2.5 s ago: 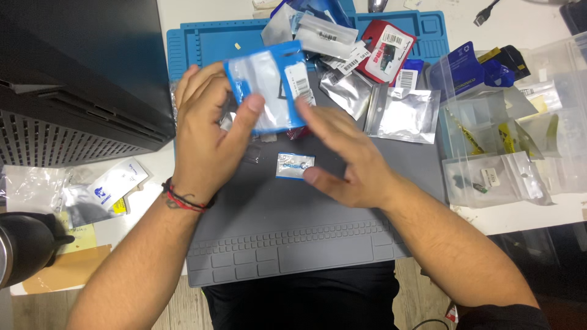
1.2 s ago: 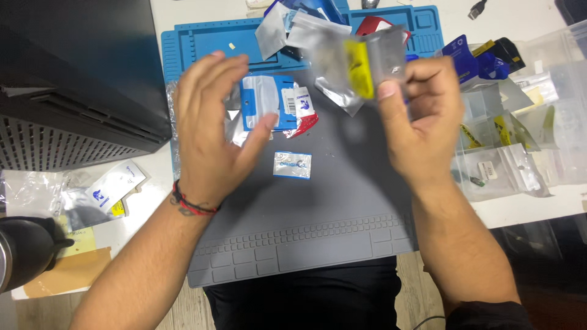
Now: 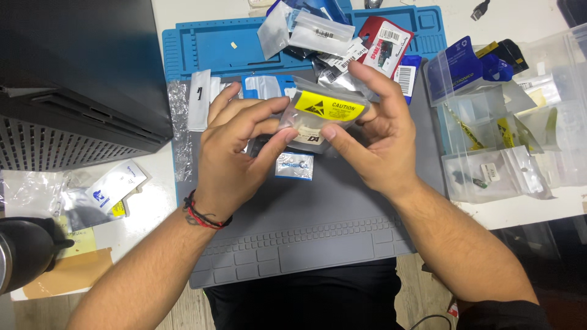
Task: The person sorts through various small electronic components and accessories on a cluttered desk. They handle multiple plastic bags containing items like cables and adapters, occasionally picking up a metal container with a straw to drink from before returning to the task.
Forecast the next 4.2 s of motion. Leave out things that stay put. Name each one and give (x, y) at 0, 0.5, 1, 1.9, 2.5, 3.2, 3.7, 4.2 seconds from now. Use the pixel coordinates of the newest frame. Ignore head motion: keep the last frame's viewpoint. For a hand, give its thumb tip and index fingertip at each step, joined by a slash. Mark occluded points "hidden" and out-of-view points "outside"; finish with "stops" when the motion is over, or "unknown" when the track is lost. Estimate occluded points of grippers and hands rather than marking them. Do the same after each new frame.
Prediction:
large silver anti-static bag with caution label and DA sticker: (321, 117) (316, 120) (319, 111) (314, 109) (313, 110) (311, 124) (313, 128) (313, 130)
left hand: (294, 130)/(286, 113) (301, 138)/(285, 124) (292, 132)/(281, 127) (283, 127)/(279, 89) (283, 128)/(278, 92) (286, 122)/(277, 118) (290, 130)/(270, 131) (294, 135)/(289, 118)
right hand: (327, 129)/(354, 68) (326, 133)/(356, 71) (317, 137)/(364, 65) (341, 116)/(366, 57) (340, 117)/(364, 60) (331, 128)/(343, 97) (322, 133)/(332, 118) (330, 129)/(337, 101)

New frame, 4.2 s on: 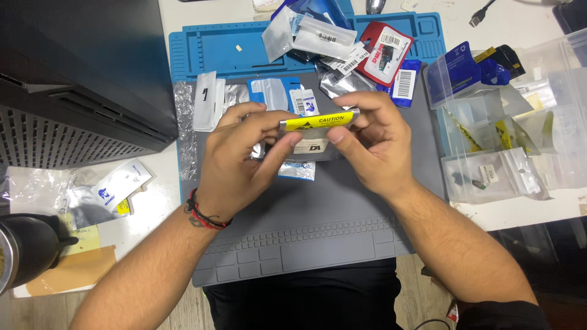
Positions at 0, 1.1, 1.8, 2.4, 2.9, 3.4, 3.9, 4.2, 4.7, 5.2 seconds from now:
large silver anti-static bag with caution label and DA sticker: (316, 131) (315, 146) (308, 132) (314, 140) (325, 149) (322, 137) (369, 169) outside (559, 52) (533, 59)
left hand: (298, 136)/(293, 120) (302, 144)/(288, 125) (299, 139)/(295, 122) (281, 137)/(300, 125) (302, 159)/(308, 125) (302, 146)/(294, 130) (307, 167)/(312, 152) (296, 187)/(295, 161) (292, 182)/(290, 164) (294, 180)/(291, 161)
right hand: (332, 131)/(340, 104) (323, 137)/(323, 141) (318, 138)/(318, 127) (327, 131)/(323, 127) (328, 141)/(329, 141) (342, 140)/(333, 116) (344, 162)/(340, 158) outside (566, 48)/(571, 53) (519, 60)/(540, 71)

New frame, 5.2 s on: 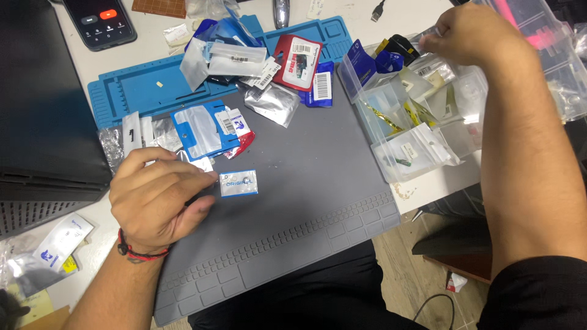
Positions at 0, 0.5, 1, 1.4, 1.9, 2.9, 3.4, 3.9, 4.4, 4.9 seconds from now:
small silver anti-static bag with caution label: (271, 104) (271, 104) (271, 104) (259, 99) (252, 124) (222, 155) (220, 156) (231, 165) (243, 152) (240, 154)
left hand: (210, 200)/(213, 182) (206, 194)/(202, 172) (182, 169)/(183, 155) (194, 162)/(190, 155) (227, 159)/(202, 131) (194, 146)/(201, 150) (195, 148)/(203, 150) (215, 157)/(213, 165) (226, 158)/(216, 147) (227, 160)/(221, 167)
right hand: (419, 44)/(440, 49) (414, 35)/(440, 5) (329, 118)/(336, 79) (269, 116)/(271, 91) (254, 123)/(249, 124) (239, 146)/(248, 157) (241, 145)/(248, 154) (235, 158)/(234, 145) (231, 155)/(237, 150) (242, 136)/(240, 140)

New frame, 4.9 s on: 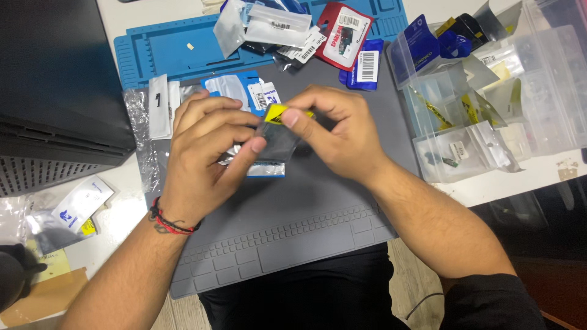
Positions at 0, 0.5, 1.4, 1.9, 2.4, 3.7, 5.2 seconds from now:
blue-edged clear pouch: (232, 91) (232, 91) (232, 91) (232, 91) (232, 91) (233, 101) (301, 42)
small silver anti-static bag with caution label: (280, 132) (399, 103) (503, 97) (479, 103) (493, 99) (483, 104) (483, 104)
left hand: (263, 137)/(256, 144) (253, 135)/(251, 135) (254, 136)/(252, 137) (253, 135)/(251, 134) (251, 133)/(249, 133) (202, 123)/(192, 73) (205, 107)/(199, 88)
right hand: (284, 112)/(280, 117) (420, 93)/(423, 89) (521, 84)/(542, 82) (493, 98)/(514, 105) (492, 104)/(533, 82) (255, 138)/(251, 96) (329, 64)/(331, 21)

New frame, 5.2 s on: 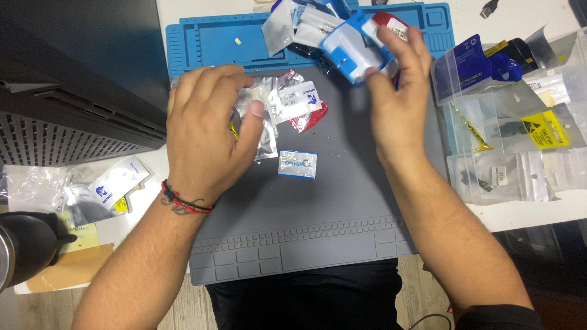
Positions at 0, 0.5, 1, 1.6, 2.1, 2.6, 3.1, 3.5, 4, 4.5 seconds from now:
blue-edged clear pouch: (356, 50) (369, 63) stops
white pouch with blue logo: (298, 101) (293, 103) (304, 100) (309, 125) (319, 147) (290, 110) (288, 119) (317, 94) (316, 104) (316, 104)
silver anti-static bag with caution label and barcode: (235, 128) (235, 128) (235, 128) (235, 128) (235, 128) (235, 128) (235, 128) (235, 128) (243, 133) (255, 113)
small silver packet with blue edges and lettering: (297, 164) (297, 164) (297, 164) (297, 164) (297, 164) (297, 164) (297, 164) (297, 164) (296, 163) (303, 149)
crinkled silver foil bag: (260, 115) (260, 115) (260, 115) (260, 115) (260, 115) (260, 115) (260, 115) (260, 115) (258, 109) (254, 82)
left hand: (255, 103)/(250, 84) (271, 116)/(260, 100) (292, 121)/(275, 85) (263, 119)/(283, 128) (308, 167)/(286, 113) (285, 124)/(280, 111) (284, 118)/(272, 113) (254, 106)/(261, 81) (211, 105)/(231, 73) (258, 118)/(249, 115)
right hand: (374, 74)/(383, 32) (296, 121)/(291, 79) (326, 91)/(318, 82) (311, 111)/(324, 126) (307, 132)/(332, 148) (301, 127)/(306, 120) (305, 121)/(306, 122) (336, 92)/(336, 87) (280, 170)/(284, 142) (298, 138)/(301, 101)

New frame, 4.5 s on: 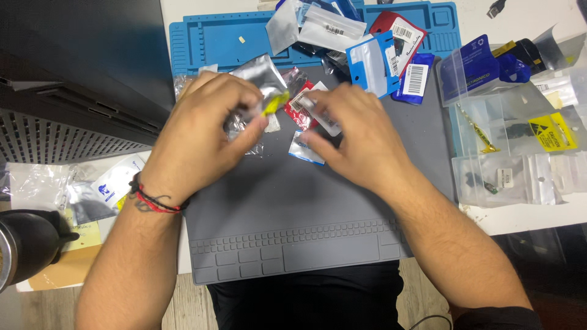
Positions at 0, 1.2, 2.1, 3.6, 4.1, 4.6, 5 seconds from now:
silver anti-static bag with caution label and barcode: (260, 112) (299, 108) (304, 107) (325, 114) (323, 120) (313, 119) (313, 121)
left hand: (263, 117)/(254, 114) (277, 107)/(256, 71) (274, 114)/(274, 109) (292, 115)/(290, 113) (292, 124)/(288, 110) (294, 125)/(288, 108) (290, 125)/(299, 108)
right hand: (302, 138)/(306, 101) (314, 113)/(316, 118) (319, 115)/(324, 124) (318, 114)/(316, 117) (307, 125)/(313, 108) (316, 119)/(322, 103) (320, 115)/(316, 102)

